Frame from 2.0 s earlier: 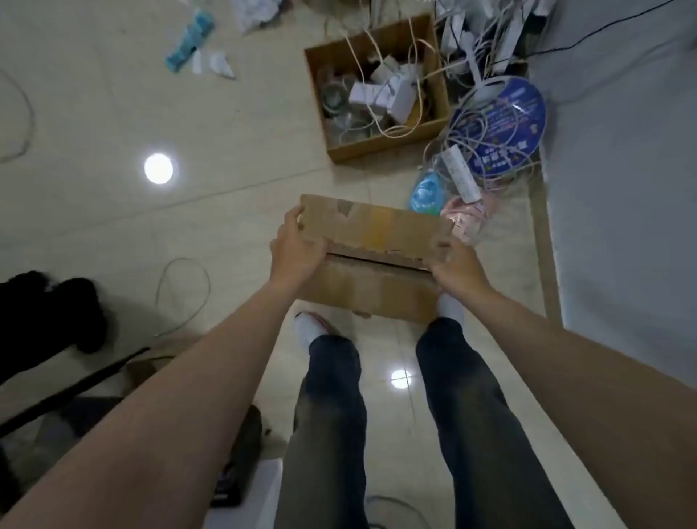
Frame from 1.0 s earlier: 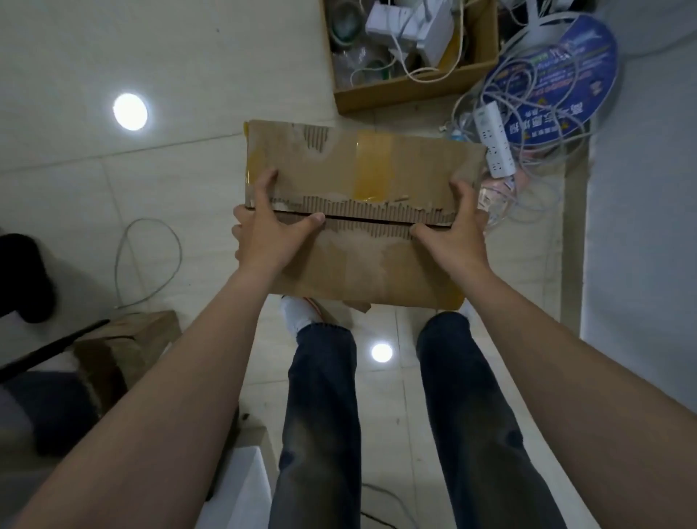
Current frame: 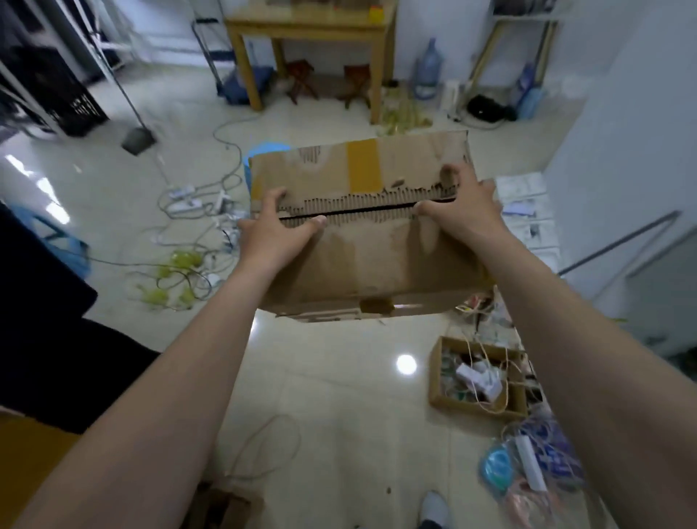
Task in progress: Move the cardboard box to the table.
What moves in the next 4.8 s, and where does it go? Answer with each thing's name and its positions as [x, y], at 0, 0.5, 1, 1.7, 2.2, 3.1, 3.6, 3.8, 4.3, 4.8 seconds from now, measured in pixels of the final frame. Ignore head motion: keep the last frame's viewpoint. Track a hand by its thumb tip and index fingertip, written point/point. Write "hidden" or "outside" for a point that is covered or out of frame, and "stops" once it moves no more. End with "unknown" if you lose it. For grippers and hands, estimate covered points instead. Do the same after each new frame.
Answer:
large cardboard box with yellow tape patches: [368, 227] [360, 130] [344, 84] [307, 32] [329, 18] outside outside outside outside outside
left hand: [323, 215]/[285, 190] [319, 95]/[283, 81] [312, 52]/[287, 47] outside/[270, 0] outside outside outside outside outside outside
right hand: [416, 202]/[445, 165] [396, 92]/[423, 68] [370, 49]/[390, 33] [325, 7]/[344, 1] outside outside outside outside outside outside

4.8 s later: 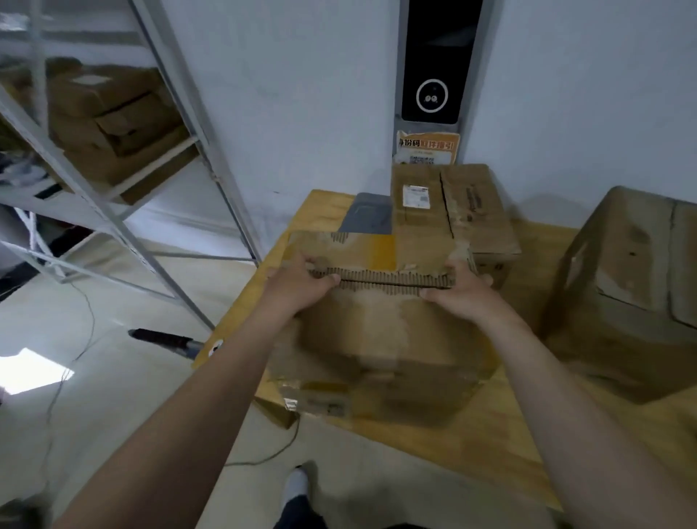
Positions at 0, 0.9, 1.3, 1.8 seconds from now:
large cardboard box with yellow tape patches: [379, 325] [334, 273] [448, 314] [684, 402]
left hand: [338, 270]/[315, 257] [312, 249]/[302, 225] [423, 273]/[404, 247] [649, 336]/[582, 292]
right hand: [417, 286]/[445, 260] [373, 264]/[407, 243] [515, 302]/[558, 274] outside

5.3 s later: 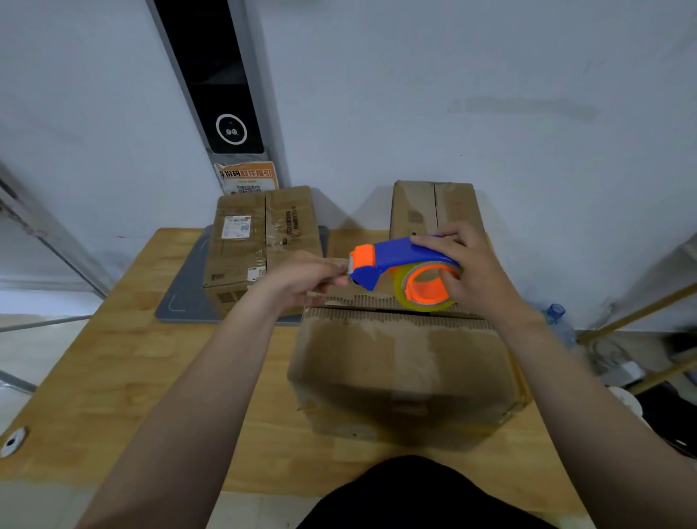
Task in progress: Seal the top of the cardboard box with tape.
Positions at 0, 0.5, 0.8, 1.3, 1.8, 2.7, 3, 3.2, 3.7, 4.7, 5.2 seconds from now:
blue and orange tape dispenser: [412, 273] [417, 285] [410, 291] [405, 294] [405, 296] [404, 297] [407, 295] [410, 295] [484, 294] stops
left hand: [343, 270]/[347, 274] [286, 282]/[292, 298] [283, 287]/[289, 305] [281, 292]/[289, 311] [301, 306]/[303, 326] [312, 295]/[311, 321] [311, 294]/[306, 320] [312, 293]/[306, 317] [314, 291]/[300, 315] [413, 335]/[395, 301] [435, 335]/[409, 303]
right hand: [448, 271]/[416, 235] [452, 285]/[422, 256] [441, 294]/[416, 262] [436, 301]/[408, 270] [432, 300]/[406, 273] [437, 302]/[406, 275] [439, 302]/[416, 266] [444, 303]/[419, 267] [522, 299]/[498, 265] stops

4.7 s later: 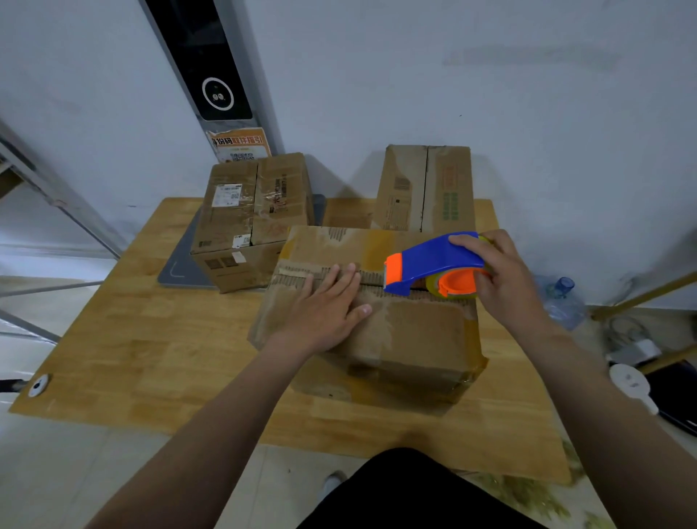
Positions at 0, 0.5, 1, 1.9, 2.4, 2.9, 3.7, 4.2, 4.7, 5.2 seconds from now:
large cardboard box with yellow tape patches: [372, 311] [371, 313] [376, 315] [379, 317] [378, 320] [377, 314] [331, 310] stops
blue and orange tape dispenser: [441, 265] [443, 266] [470, 272] [518, 291] [525, 293] [582, 301] [504, 295] [547, 300] [542, 300] [525, 307]
left hand: [368, 302]/[357, 269] [389, 302]/[372, 271] [397, 306]/[379, 272] [481, 327]/[426, 278] [497, 333]/[422, 278] [490, 326]/[434, 277] [430, 304]/[417, 268] [428, 302]/[422, 269] [426, 303]/[421, 269] [417, 313]/[458, 287]
right hand: [476, 266]/[455, 236] [477, 269]/[453, 234] [504, 277]/[479, 239] [540, 293]/[518, 257] [543, 295]/[523, 254] [602, 305]/[574, 269] [518, 302]/[498, 265] [565, 308]/[549, 266] [565, 310]/[545, 270] [545, 299]/[506, 269]

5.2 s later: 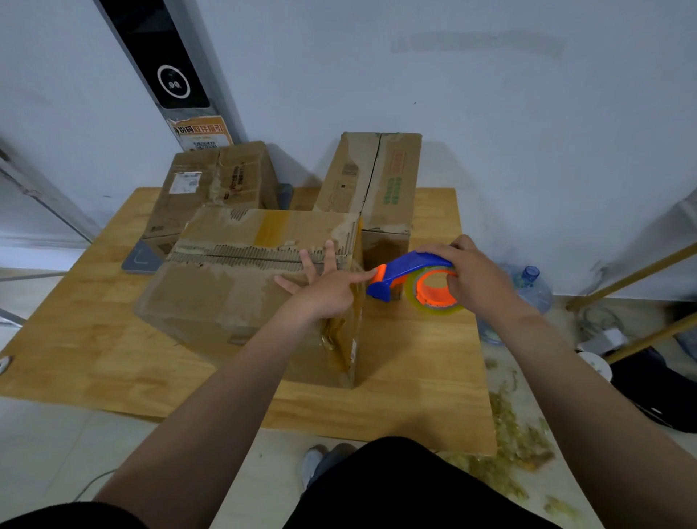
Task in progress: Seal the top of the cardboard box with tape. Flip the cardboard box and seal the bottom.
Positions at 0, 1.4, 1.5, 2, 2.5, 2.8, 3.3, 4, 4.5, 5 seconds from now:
blue and orange tape dispenser: [423, 280] [409, 355] [405, 350] [399, 360] stops
left hand: [332, 289]/[376, 264] [350, 287]/[340, 241] [352, 286]/[341, 240] [281, 264]/[287, 242] [218, 268]/[234, 246] [223, 273]/[227, 248] [198, 265]/[190, 244] [197, 261]/[193, 265] [242, 280]/[252, 255] [243, 289]/[242, 260]
right hand: [456, 276]/[418, 246] [438, 347]/[426, 334] [435, 341]/[425, 326] [360, 247]/[359, 230] [214, 264]/[228, 246] [239, 273]/[259, 253] [308, 274]/[344, 259] [314, 267]/[335, 262] [250, 281]/[250, 258] [310, 289]/[331, 272]

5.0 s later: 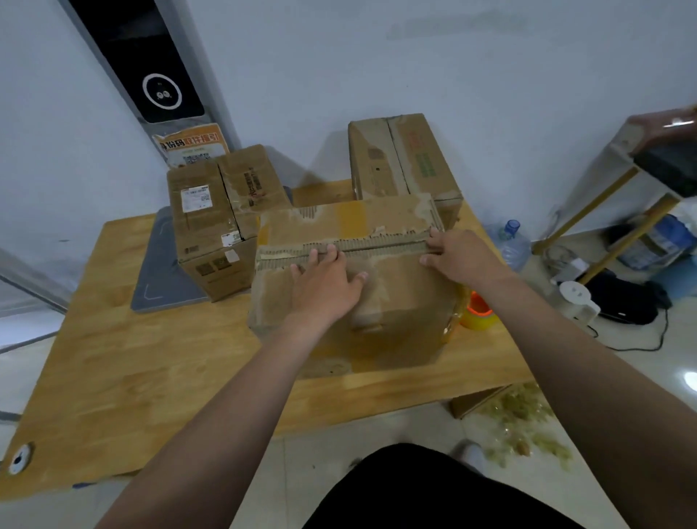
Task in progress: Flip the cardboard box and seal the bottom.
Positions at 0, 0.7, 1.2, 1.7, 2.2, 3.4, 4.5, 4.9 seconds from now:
large cardboard box with yellow tape patches: [354, 281] [369, 307] [381, 330] [390, 307] [384, 281] [379, 246] [385, 274] [385, 274]
blue and orange tape dispenser: [478, 311] [478, 311] [478, 311] [478, 311] [478, 311] [473, 315] [497, 180] [475, 184]
left hand: [364, 269]/[340, 247] [478, 337]/[421, 281] [428, 415]/[413, 333] [382, 386]/[408, 332] [355, 336]/[377, 297] [457, 244]/[444, 224] [413, 191]/[426, 209] [404, 161]/[424, 185]
right hand: [422, 255]/[428, 238] [475, 274]/[450, 271] [435, 331]/[416, 304] [428, 327]/[431, 293] [406, 301]/[421, 276] [487, 307]/[479, 292] [520, 198]/[511, 144] [494, 205]/[489, 144]

